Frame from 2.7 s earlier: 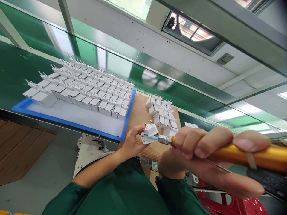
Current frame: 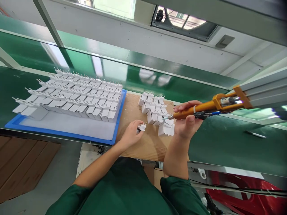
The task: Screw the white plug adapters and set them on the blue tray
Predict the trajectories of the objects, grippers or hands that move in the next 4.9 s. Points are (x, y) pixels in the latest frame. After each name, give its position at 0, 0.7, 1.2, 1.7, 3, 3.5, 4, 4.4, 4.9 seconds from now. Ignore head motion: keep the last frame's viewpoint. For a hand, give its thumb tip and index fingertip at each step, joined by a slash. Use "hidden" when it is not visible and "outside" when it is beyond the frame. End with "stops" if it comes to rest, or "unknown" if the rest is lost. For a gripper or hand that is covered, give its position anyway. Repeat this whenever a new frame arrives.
orange dispensing tool with blue tip: (204, 107) (206, 109) (206, 108) (206, 109) hidden hidden (198, 111) (206, 112) (210, 114)
white plug adapter: (141, 128) (141, 131) (141, 132) (142, 132) (43, 121) (39, 117) (42, 113) stops
left hand: (140, 131)/(144, 126) (140, 134)/(144, 125) (139, 136)/(145, 128) (138, 133)/(144, 130) (56, 125)/(54, 119) (48, 118)/(45, 111) (57, 116)/(31, 119) (100, 120)/(94, 110) (166, 136)/(162, 130)

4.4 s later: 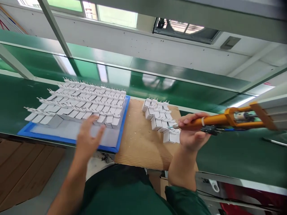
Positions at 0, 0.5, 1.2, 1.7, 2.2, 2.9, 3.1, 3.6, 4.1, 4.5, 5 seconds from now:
orange dispensing tool with blue tip: (213, 121) (218, 124) (218, 126) (226, 142) (230, 147) (233, 150) (232, 150) (233, 150) (234, 152) (231, 153) (231, 155)
white plug adapter: (170, 136) (172, 136) (147, 141) (147, 139) (148, 138) (149, 141) stops
left hand: (104, 127)/(98, 117) (171, 143)/(167, 136) (146, 144)/(148, 137) (147, 146)/(147, 134) (148, 143)/(149, 131) (147, 145)/(151, 133) (147, 145)/(151, 132) (146, 144)/(150, 132) (147, 145)/(148, 132) (152, 147)/(147, 132) (154, 147)/(149, 131)
right hand: (200, 134)/(198, 115) (204, 142)/(199, 120) (204, 146)/(198, 122) (203, 162)/(200, 133) (200, 170)/(199, 138) (197, 164)/(202, 140) (197, 164)/(201, 140) (198, 166)/(200, 141) (199, 171)/(200, 140) (188, 176)/(190, 141) (190, 176)/(189, 143)

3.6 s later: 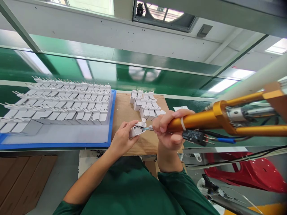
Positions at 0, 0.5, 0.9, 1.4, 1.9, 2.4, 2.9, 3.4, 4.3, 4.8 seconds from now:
orange dispensing tool with blue tip: (199, 121) (199, 121) (193, 121) (192, 123) (194, 125) (193, 125) (193, 125) (191, 123) (185, 108) (187, 107)
white plug adapter: (137, 130) (136, 129) (136, 130) (136, 130) (135, 131) (135, 131) (135, 130) (135, 130) (126, 128) (131, 127)
left hand: (136, 134)/(138, 122) (137, 134)/(137, 123) (141, 135)/(136, 122) (143, 135)/(137, 121) (143, 135)/(136, 121) (143, 135)/(136, 121) (142, 135)/(135, 121) (141, 134)/(135, 121) (132, 131)/(130, 124) (133, 130)/(135, 124)
right hand: (175, 140)/(175, 119) (175, 143)/(175, 118) (164, 149)/(164, 119) (165, 148)/(163, 121) (169, 149)/(163, 121) (168, 149)/(163, 121) (168, 149)/(162, 122) (166, 145)/(163, 120) (175, 129)/(166, 108) (182, 130)/(170, 105)

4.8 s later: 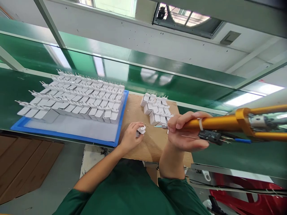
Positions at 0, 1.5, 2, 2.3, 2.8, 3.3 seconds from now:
white plug adapter: (140, 131) (141, 133) (143, 133) (144, 133) stops

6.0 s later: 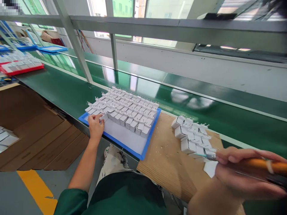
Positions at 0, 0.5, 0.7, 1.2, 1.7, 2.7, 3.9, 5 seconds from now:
orange dispensing tool with blue tip: (267, 167) outside outside outside outside outside outside outside
white plug adapter: (188, 146) (188, 146) (188, 145) (186, 146) (178, 154) (179, 155) (183, 159) (180, 157)
left hand: (101, 120)/(101, 115) (184, 162)/(183, 144) (188, 155)/(184, 137) (183, 152)/(183, 142) (177, 159)/(180, 151) (175, 161)/(179, 149) (178, 163)/(183, 151) (181, 167)/(181, 153)
right hand: (285, 183)/(260, 152) outside/(271, 168) outside outside/(278, 177) outside/(272, 172) outside/(272, 175) (274, 212)/(270, 175) outside/(269, 178)

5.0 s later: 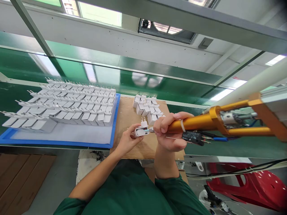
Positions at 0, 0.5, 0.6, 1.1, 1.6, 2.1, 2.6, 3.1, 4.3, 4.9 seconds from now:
left hand: (143, 137)/(142, 126) (149, 138)/(143, 127) (149, 138)/(144, 127) (149, 137)/(145, 126) (149, 138)/(145, 125) (149, 138)/(144, 126) (149, 138)/(144, 126) (148, 138)/(144, 126) (139, 130)/(142, 119) (140, 134)/(142, 126)
right hand: (182, 146)/(177, 119) (180, 148)/(173, 119) (179, 147)/(173, 120) (180, 146)/(173, 120) (181, 146)/(172, 120) (182, 145)/(173, 121) (180, 146)/(171, 122) (181, 149)/(171, 122) (188, 144)/(178, 121) (186, 140)/(178, 118)

